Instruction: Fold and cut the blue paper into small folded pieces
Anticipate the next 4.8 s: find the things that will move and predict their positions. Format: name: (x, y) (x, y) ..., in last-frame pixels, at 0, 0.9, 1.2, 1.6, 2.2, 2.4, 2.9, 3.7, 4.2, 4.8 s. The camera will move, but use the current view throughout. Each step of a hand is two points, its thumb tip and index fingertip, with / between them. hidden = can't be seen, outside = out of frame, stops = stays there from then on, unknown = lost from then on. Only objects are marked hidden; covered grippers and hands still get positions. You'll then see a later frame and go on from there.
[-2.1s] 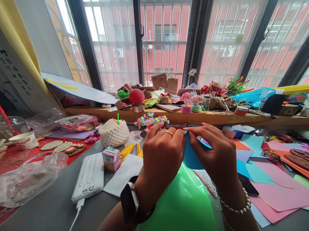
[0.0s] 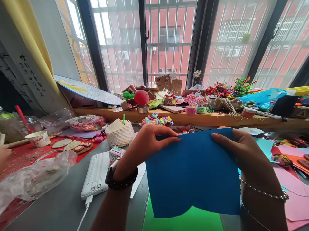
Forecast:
blue paper sheet: (193, 172) (185, 165) (185, 163) (181, 159) (182, 140) (181, 135) (177, 136) (179, 135) (180, 139) (180, 140)
left hand: (179, 140)/(179, 139) (174, 142)/(173, 142) (175, 140)/(175, 141) (175, 138)/(175, 140) (160, 124)/(159, 119) (166, 124)/(166, 122) (164, 123)/(162, 122) (165, 122)/(164, 119) stops
right hand: (211, 136)/(212, 139) (197, 137)/(199, 137) (199, 134)/(200, 136) (198, 135)/(198, 134) (200, 132)/(197, 130) (201, 130)/(197, 129) (200, 127)/(196, 127) (201, 127)/(197, 127) (203, 125)/(200, 124) (201, 126)/(199, 127)

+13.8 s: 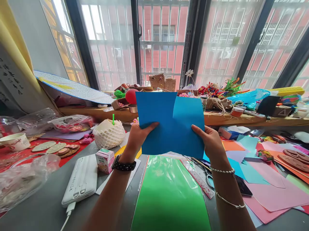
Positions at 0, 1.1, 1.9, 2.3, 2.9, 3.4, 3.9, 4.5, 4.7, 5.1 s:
blue paper sheet: (171, 125) (171, 126) (156, 116) (168, 123) (177, 146) (182, 154) (184, 156) stops
left hand: (158, 124)/(155, 119) (157, 123)/(155, 120) (148, 118)/(145, 115) (148, 121)/(134, 112) (173, 132)/(178, 128) (178, 135)/(179, 133) (180, 136)/(181, 136) stops
right hand: (193, 126)/(191, 125) (192, 128)/(190, 128) (191, 127)/(186, 128) (180, 130)/(180, 130) (180, 136)/(178, 134) (185, 136)/(181, 133) (187, 136)/(181, 135) stops

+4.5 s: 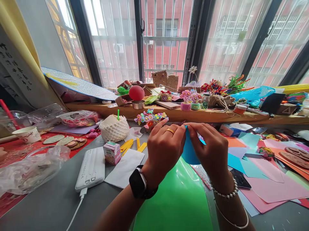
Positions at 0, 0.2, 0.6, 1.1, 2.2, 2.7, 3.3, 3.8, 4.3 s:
blue paper sheet: (189, 150) (189, 149) (189, 148) (187, 146) (183, 158) (182, 159) (177, 153) (180, 134) (178, 140)
left hand: (185, 130)/(185, 131) (185, 131)/(185, 131) (184, 130)/(185, 130) (180, 128)/(180, 128) (170, 131)/(171, 131) (170, 139)/(167, 136) (168, 135)/(167, 133) (163, 120)/(158, 109) (161, 116)/(157, 115)
right hand: (191, 130)/(184, 128) (191, 129)/(184, 127) (192, 129)/(183, 127) (191, 130)/(189, 125) (202, 128)/(198, 126) (201, 130)/(199, 126) (198, 131)/(195, 126) (206, 121)/(204, 118) (206, 122)/(203, 119)

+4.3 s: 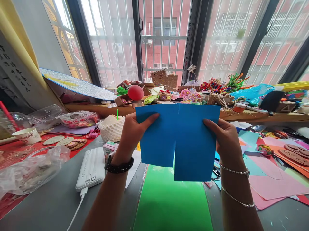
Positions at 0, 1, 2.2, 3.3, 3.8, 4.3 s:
blue paper sheet: (177, 139) (179, 136) (179, 136) (180, 131) (180, 125) (183, 129)
left hand: (159, 115)/(156, 115) (159, 116)/(156, 115) (161, 118)/(155, 117) (161, 116)/(161, 113) (164, 118)/(161, 117) (169, 121)/(161, 120)

